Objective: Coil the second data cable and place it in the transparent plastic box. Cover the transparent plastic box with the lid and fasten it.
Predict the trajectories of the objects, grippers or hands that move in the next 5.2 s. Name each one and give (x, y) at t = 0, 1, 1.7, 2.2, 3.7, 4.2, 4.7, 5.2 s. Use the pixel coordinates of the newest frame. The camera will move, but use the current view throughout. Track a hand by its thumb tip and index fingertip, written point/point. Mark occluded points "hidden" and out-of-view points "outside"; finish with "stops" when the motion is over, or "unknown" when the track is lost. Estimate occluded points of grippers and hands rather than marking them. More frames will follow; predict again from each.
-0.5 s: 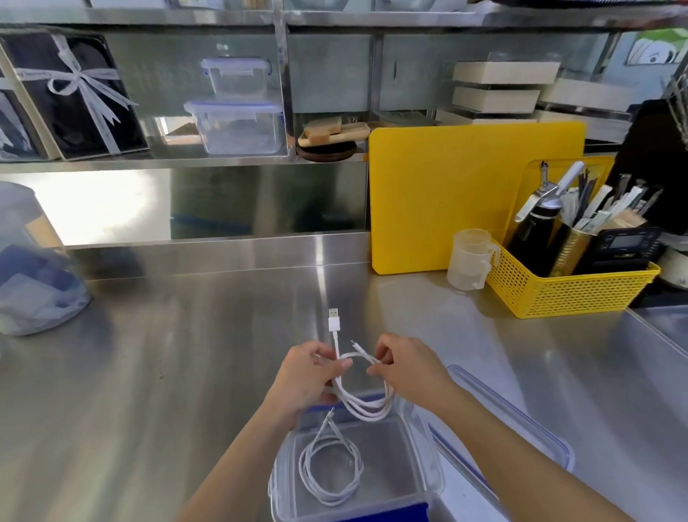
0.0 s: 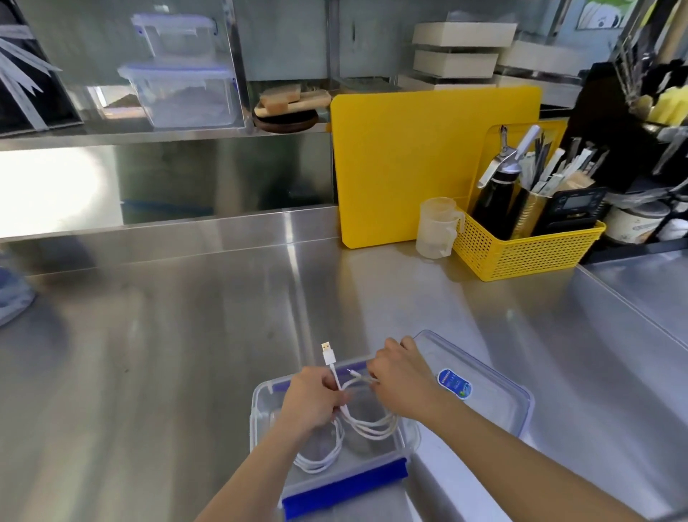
coiled white data cable: (370, 410) (369, 430) (363, 405) stops
clear lid with blue sticker: (464, 387) (464, 387) (464, 387) (457, 383) (323, 418) (323, 407) (324, 389) (329, 390)
transparent plastic box with blue latches: (333, 436) (333, 436) (333, 436) (333, 436) (333, 436) (337, 429) (338, 408) (342, 411)
left hand: (345, 398)/(337, 400) (347, 383)/(333, 386) (423, 345)/(405, 311) (430, 353)/(417, 354) (262, 422)/(272, 425) (275, 411)/(273, 399) (276, 398)/(277, 386) (285, 405)/(260, 422)
right hand: (375, 369)/(376, 367) (363, 384)/(363, 381) (471, 364)/(490, 338) (487, 390)/(523, 402) (368, 371)/(373, 350) (367, 365)/(375, 344) (370, 361)/(382, 340) (367, 351)/(365, 354)

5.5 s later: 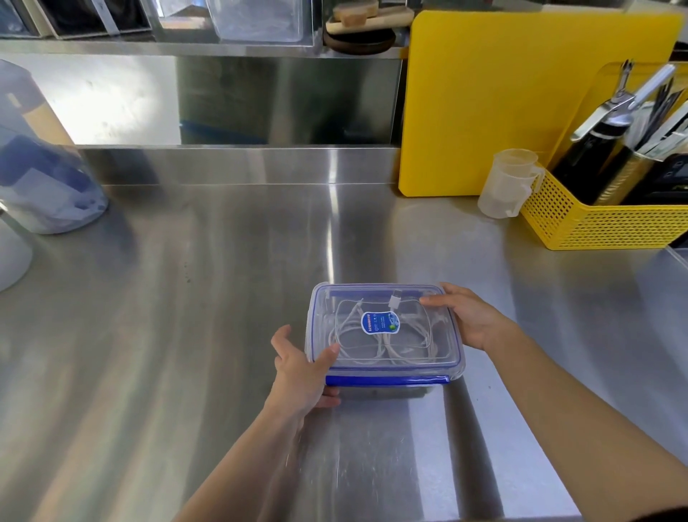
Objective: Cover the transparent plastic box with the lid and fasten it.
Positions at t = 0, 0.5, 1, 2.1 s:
left hand: (334, 339)/(294, 320) (366, 382)/(339, 324) (375, 379)/(392, 341) (411, 396)/(417, 363)
right hand: (417, 303)/(414, 293) (418, 305)/(411, 285) (406, 292)/(414, 287) (364, 291)/(379, 293)

